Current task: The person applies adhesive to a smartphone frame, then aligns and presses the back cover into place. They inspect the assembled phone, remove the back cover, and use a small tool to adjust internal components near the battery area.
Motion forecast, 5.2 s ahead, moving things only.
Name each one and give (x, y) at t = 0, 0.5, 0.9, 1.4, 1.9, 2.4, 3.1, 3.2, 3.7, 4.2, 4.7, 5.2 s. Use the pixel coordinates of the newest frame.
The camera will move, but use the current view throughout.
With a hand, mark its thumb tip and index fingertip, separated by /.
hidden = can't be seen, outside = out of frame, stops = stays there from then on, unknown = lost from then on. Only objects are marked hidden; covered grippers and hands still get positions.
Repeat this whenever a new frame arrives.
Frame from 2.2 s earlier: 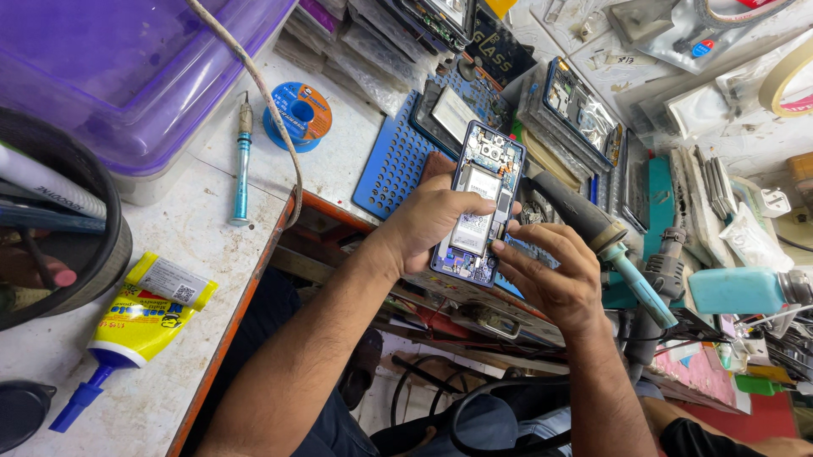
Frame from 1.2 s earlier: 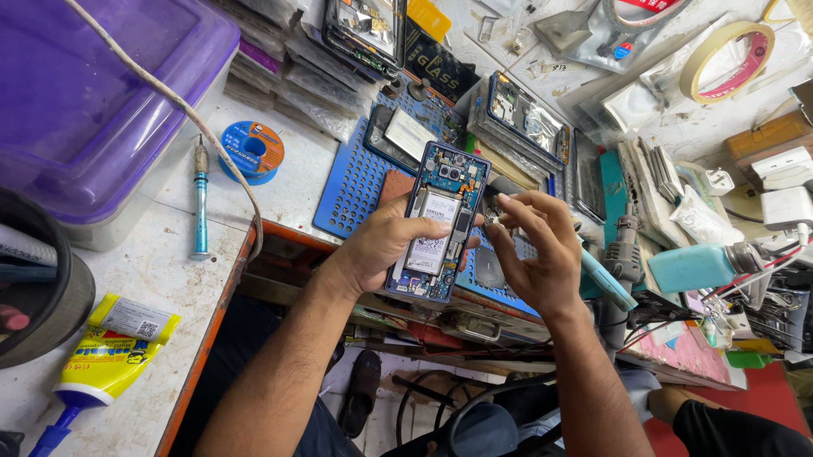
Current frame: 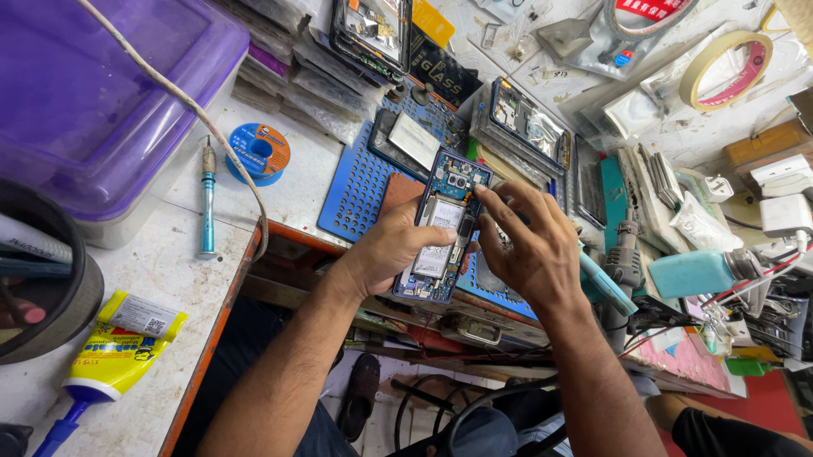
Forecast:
opened blue smartphone: (442, 227) (440, 224) (442, 212) (447, 210) (419, 223) stops
black inner cover plate with charging coil: hidden hidden hidden hidden hidden outside outside outside outside outside outside (461, 198)
left hand: (452, 234)/(472, 212) (448, 231)/(470, 215) (449, 213)/(467, 199) (368, 200)/(320, 123) (352, 180)/(325, 135) (365, 178)/(334, 136) (365, 178)/(333, 138) (365, 178)/(335, 139) (367, 180)/(339, 142) (368, 176)/(339, 142) (371, 183)/(343, 151) (392, 215)/(375, 176)
right hand: (485, 218)/(478, 187) (492, 219)/(485, 186) (471, 237)/(475, 213) (478, 216)/(465, 194) (445, 221)/(437, 201) (448, 169)/(448, 151) outside outside outside outside outside (496, 195)/(480, 187)

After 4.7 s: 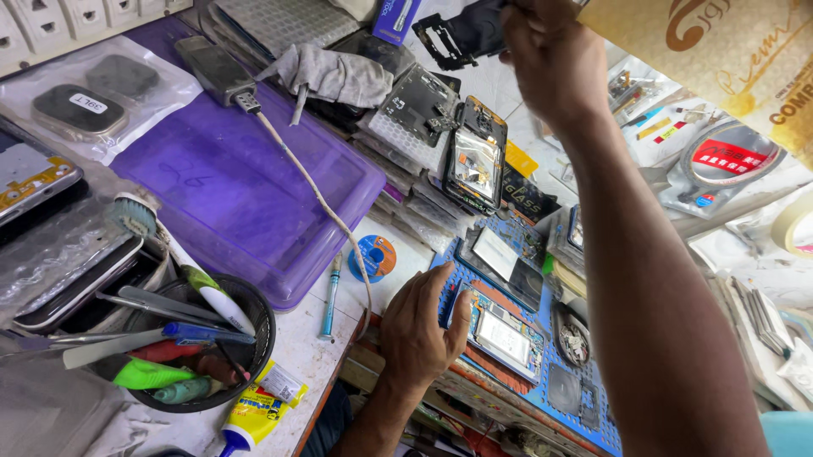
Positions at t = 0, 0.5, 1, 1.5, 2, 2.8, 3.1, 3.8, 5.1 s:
black inner cover plate with charging coil: (465, 33) (536, 308) (493, 340) (488, 318) (485, 319) (491, 325) stops
small black speaker module: (440, 122) (440, 122) (440, 122) (440, 122) (440, 122) (440, 122) (443, 116) (518, 226) (540, 350)
left hand: (465, 291)/(447, 264) (479, 319)/(471, 288) (457, 321)/(480, 298) (456, 314)/(461, 293) (461, 315)/(461, 299) (461, 302)/(464, 282) (460, 301)/(462, 282) (473, 318)/(472, 288) (500, 346)/(507, 298)
right hand: (509, 14)/(507, 0) (574, 313)/(559, 304) (506, 374)/(517, 342) (491, 348)/(493, 314) (492, 351)/(492, 315) (436, 128)/(462, 89) (434, 136)/(454, 103) (527, 264)/(544, 200) (547, 375)/(551, 330)

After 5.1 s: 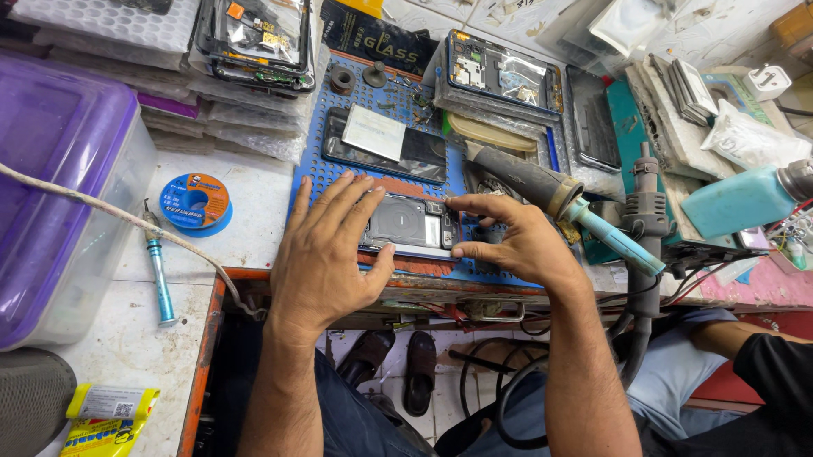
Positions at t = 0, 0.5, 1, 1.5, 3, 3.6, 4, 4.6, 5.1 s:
left hand: (388, 246)/(378, 189) (394, 247)/(380, 191) (430, 260)/(413, 202) (419, 226)/(411, 185) (412, 231)/(422, 204) (415, 228)/(419, 209) (414, 229)/(418, 213) (413, 232)/(419, 205) (404, 221)/(404, 186)
right hand: (455, 253)/(450, 203) (472, 230)/(463, 209) (461, 226)/(452, 208) (464, 228)/(455, 212) (461, 239)/(440, 211) (463, 241)/(444, 219) (462, 240)/(445, 223) (458, 243)/(440, 224) (455, 232)/(433, 206)

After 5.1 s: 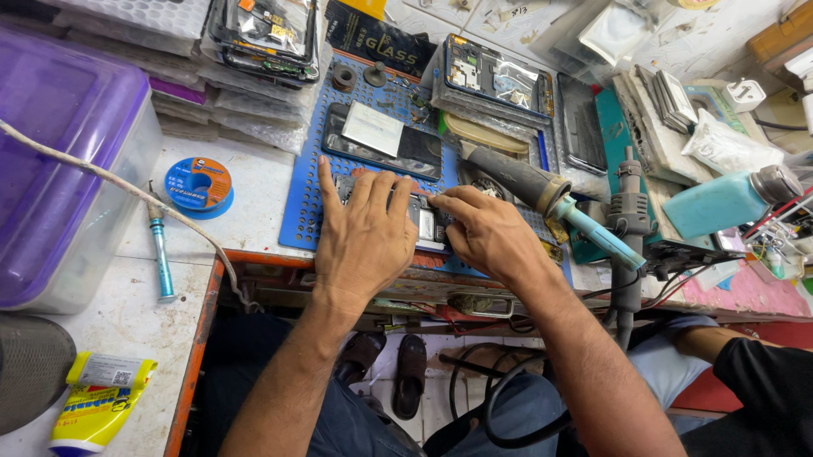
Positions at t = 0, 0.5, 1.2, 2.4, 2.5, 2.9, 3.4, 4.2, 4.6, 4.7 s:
left hand: (405, 212)/(406, 179) (410, 218)/(419, 192) (419, 224)/(430, 196) (437, 251)/(437, 225) (437, 252)/(438, 224) (439, 253)/(438, 224) (437, 252)/(437, 215) (436, 255)/(419, 183) stops
right hand: (453, 224)/(433, 200) (458, 229)/(433, 198) (596, 289)/(586, 247) (454, 256)/(454, 235) (455, 256)/(451, 237) (455, 258)/(453, 241) (453, 256)/(464, 228) (446, 261)/(443, 203) (438, 261)/(435, 196) (439, 262)/(436, 198)

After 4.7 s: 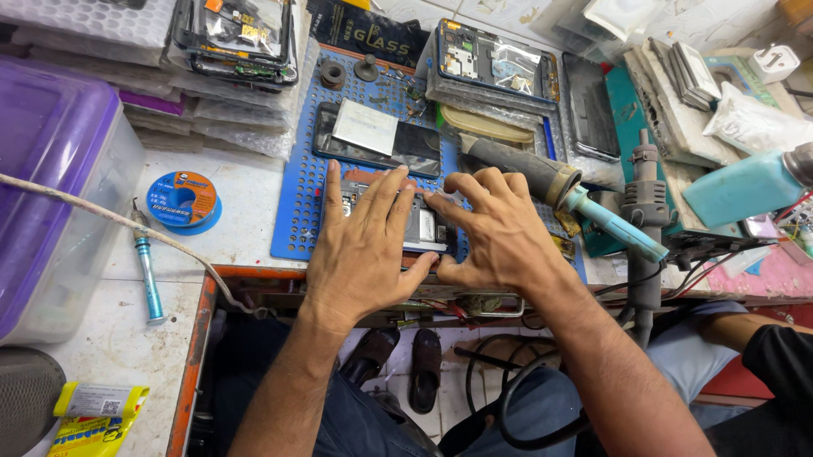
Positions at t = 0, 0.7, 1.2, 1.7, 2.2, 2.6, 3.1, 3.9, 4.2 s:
left hand: (434, 257)/(406, 182) (430, 259)/(405, 194) (437, 264)/(401, 173) (397, 249)/(370, 211) (236, 282)/(159, 240) (270, 274)/(200, 231) (325, 256)/(289, 219) (377, 257)/(349, 231) (413, 257)/(387, 236)
right hand: (437, 264)/(431, 196) (442, 266)/(431, 199) (448, 269)/(432, 202) (423, 274)/(399, 199) (355, 326)/(325, 288) (386, 396)/(376, 380) (406, 431)/(399, 410) (386, 414)/(380, 390) (377, 413)/(373, 387)

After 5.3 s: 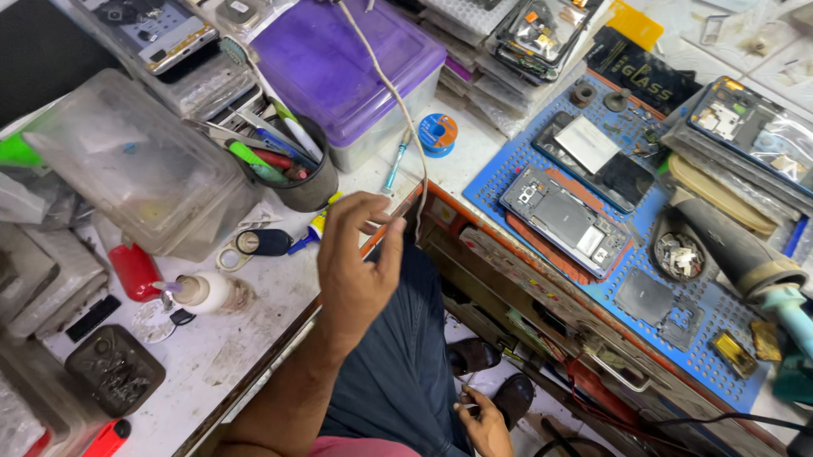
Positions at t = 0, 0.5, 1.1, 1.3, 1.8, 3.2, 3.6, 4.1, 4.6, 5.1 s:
light blue precision screwdriver: (398, 161) (389, 166) (389, 220) (504, 327) (669, 308) (639, 269) (638, 271) (637, 271) (636, 271) (630, 267)
left hand: (399, 224)/(385, 202) (408, 213)/(397, 193) (407, 216)/(407, 208) (507, 358)/(517, 333) (581, 236)/(591, 216) (582, 242)/(586, 231) stops
right hand: (456, 404)/(463, 384) (460, 405)/(468, 385) (472, 375)/(487, 344) (498, 362)/(537, 333) (661, 306)/(748, 334) (632, 261)/(700, 266) (631, 263)/(701, 268) (632, 264)/(702, 270) (631, 264)/(701, 269) (624, 261)/(694, 266)

